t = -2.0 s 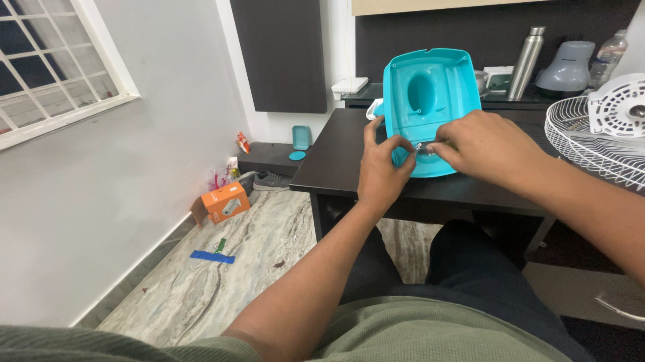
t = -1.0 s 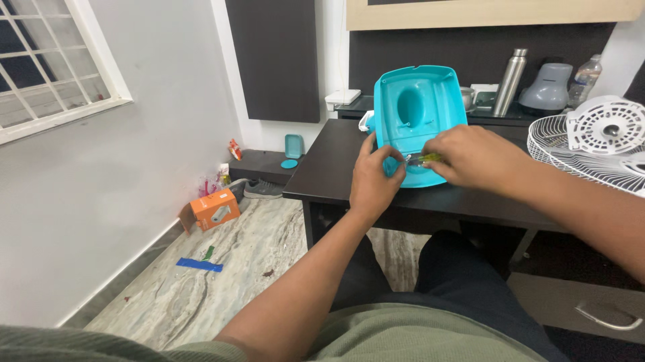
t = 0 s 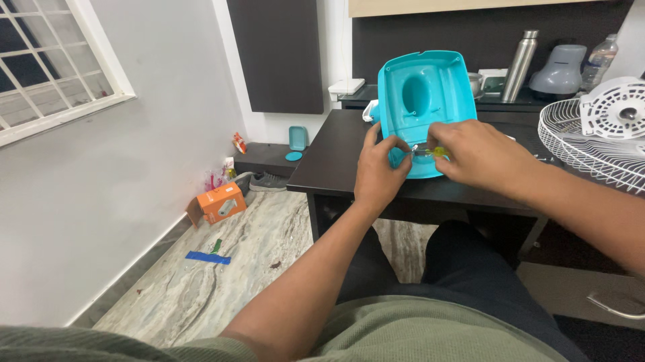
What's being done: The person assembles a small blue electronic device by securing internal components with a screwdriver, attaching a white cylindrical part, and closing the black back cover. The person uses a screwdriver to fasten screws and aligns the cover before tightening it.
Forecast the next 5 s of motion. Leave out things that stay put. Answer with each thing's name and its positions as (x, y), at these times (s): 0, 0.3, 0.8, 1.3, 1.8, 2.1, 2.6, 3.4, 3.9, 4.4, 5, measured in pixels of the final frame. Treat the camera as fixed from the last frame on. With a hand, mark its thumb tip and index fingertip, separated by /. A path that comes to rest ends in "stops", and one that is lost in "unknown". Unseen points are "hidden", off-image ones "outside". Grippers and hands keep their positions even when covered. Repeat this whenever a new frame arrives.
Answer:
right hand: (434, 161)/(435, 148) (434, 158)/(446, 152) (430, 161)/(443, 152) (432, 157)/(448, 154) (433, 160)/(443, 153) (433, 155)/(443, 150) (445, 161)/(438, 147) (443, 161)/(438, 146) (445, 164)/(438, 146) (437, 161)/(442, 155) (439, 159)/(439, 154)

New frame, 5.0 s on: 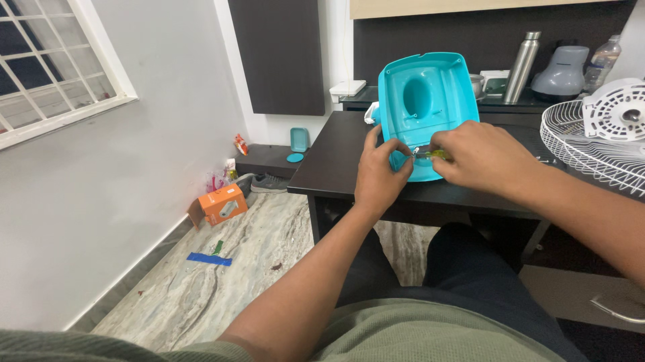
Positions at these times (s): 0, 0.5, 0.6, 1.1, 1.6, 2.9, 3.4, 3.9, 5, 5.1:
teal plastic fan base: (427, 115) (418, 118) (420, 119) (418, 117) (420, 117) (421, 114) (398, 115) stops
yellow-handled screwdriver: (438, 154) (440, 156) (439, 156) (443, 153) (435, 150) (461, 160) (471, 158) (451, 162) stops
left hand: (411, 164)/(407, 153) (402, 146)/(381, 126) (402, 146)/(394, 142) (397, 149)/(391, 139) (397, 150)/(390, 140) (395, 144)/(388, 134) (369, 143)/(367, 134) stops
right hand: (439, 160)/(439, 155) (432, 167)/(434, 157) (432, 166)/(435, 157) (429, 160)/(436, 156) (427, 152)/(439, 158) (460, 162)/(452, 158) (469, 170)/(468, 157) (479, 138)/(484, 134) (463, 160)/(462, 155) (461, 160)/(460, 153)

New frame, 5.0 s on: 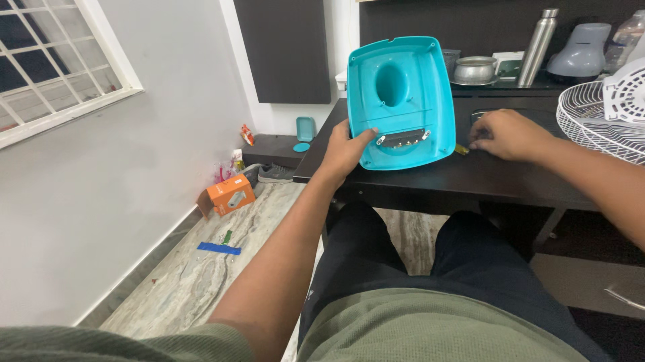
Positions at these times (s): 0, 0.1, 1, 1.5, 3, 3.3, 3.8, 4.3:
long silver screw: hidden hidden hidden (557, 147) (473, 142) stops
right hand: (473, 147)/(472, 141) (472, 147)/(471, 139) (482, 147)/(476, 138) (562, 147)/(559, 141) (482, 140)/(474, 134) (505, 120)/(497, 115) (563, 146)/(557, 141) (555, 146)/(559, 137)

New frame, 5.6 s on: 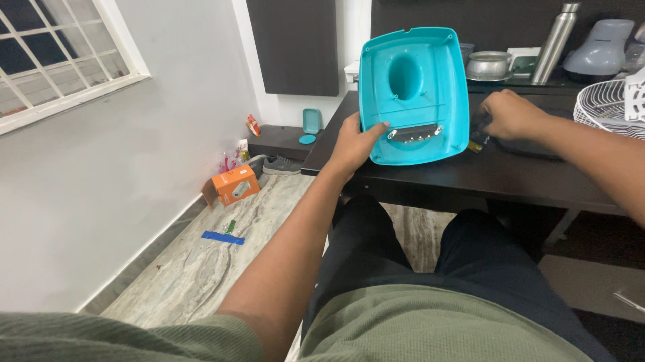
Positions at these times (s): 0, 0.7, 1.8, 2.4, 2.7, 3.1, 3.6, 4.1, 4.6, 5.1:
white cylindrical capacitor with wires: (530, 124) (530, 124) (530, 124) (530, 124) (530, 124) (530, 124) (530, 124) (512, 111) (477, 119) (476, 120)
right hand: (486, 129)/(480, 123) (487, 129)/(480, 118) (586, 141)/(580, 141) (530, 127)/(523, 116) (497, 120)/(490, 114) (485, 125)/(474, 113) (500, 113)/(495, 103) (518, 117)/(526, 112) (484, 120)/(485, 111) (516, 150)/(539, 133)

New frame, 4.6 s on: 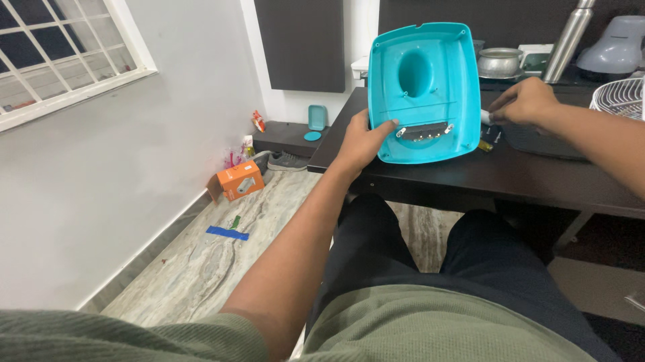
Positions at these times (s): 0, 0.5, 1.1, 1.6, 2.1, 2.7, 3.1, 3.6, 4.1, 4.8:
white cylindrical capacitor with wires: (487, 118) (485, 119) (485, 119) (485, 119) (483, 115) (502, 83) (473, 88) (447, 91) (429, 88) (415, 83)
left hand: (395, 122)/(391, 116) (393, 119)/(388, 113) (388, 109)/(384, 111) (381, 110)/(376, 112) (382, 109)/(377, 112) (384, 110)/(373, 106) (388, 117)/(373, 73) (446, 127)/(463, 67) (431, 108)/(435, 73) (423, 101)/(425, 84)
right hand: (494, 119)/(494, 110) (526, 150)/(550, 133) (529, 160)/(555, 148) (517, 121)/(517, 116) (486, 118)/(485, 109) (509, 89)/(512, 76) (476, 108)/(482, 100) (454, 113)/(454, 106) (498, 114)/(502, 102) (468, 144)/(466, 132)

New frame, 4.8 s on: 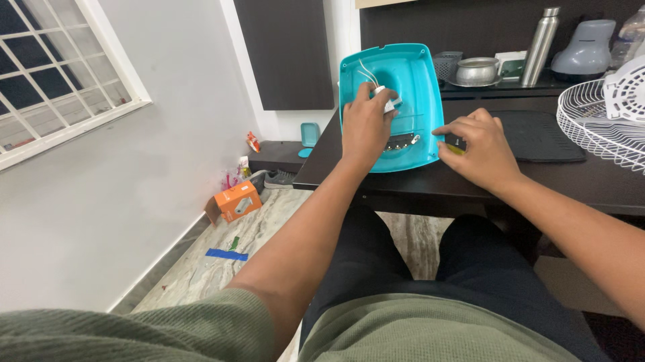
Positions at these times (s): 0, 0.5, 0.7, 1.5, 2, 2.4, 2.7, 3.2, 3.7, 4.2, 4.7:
white cylindrical capacitor with wires: (385, 98) (389, 98) (385, 99) (378, 93) (392, 107) (390, 122) (396, 122) (396, 123) (394, 120) (393, 112) (396, 108)
small silver screw: hidden hidden hidden (470, 150) (464, 122) (421, 111) (417, 115) (410, 119) (406, 117) hidden hidden
left hand: (394, 113)/(394, 98) (403, 110)/(400, 97) (403, 110)/(399, 97) (395, 98)/(392, 90) (414, 112)/(390, 84) (412, 131)/(387, 108) (410, 133)/(393, 104) (412, 134)/(397, 106) (408, 127)/(395, 102) (356, 114)/(321, 95) (357, 132)/(351, 86)
right hand: (439, 149)/(436, 139) (441, 146)/(447, 128) (448, 141)/(456, 117) (473, 153)/(480, 143) (465, 124)/(469, 121) (424, 112)/(425, 106) (418, 116)/(416, 107) (412, 122)/(412, 116) (410, 116)/(408, 111) (410, 111)/(409, 106) (412, 109)/(412, 106)

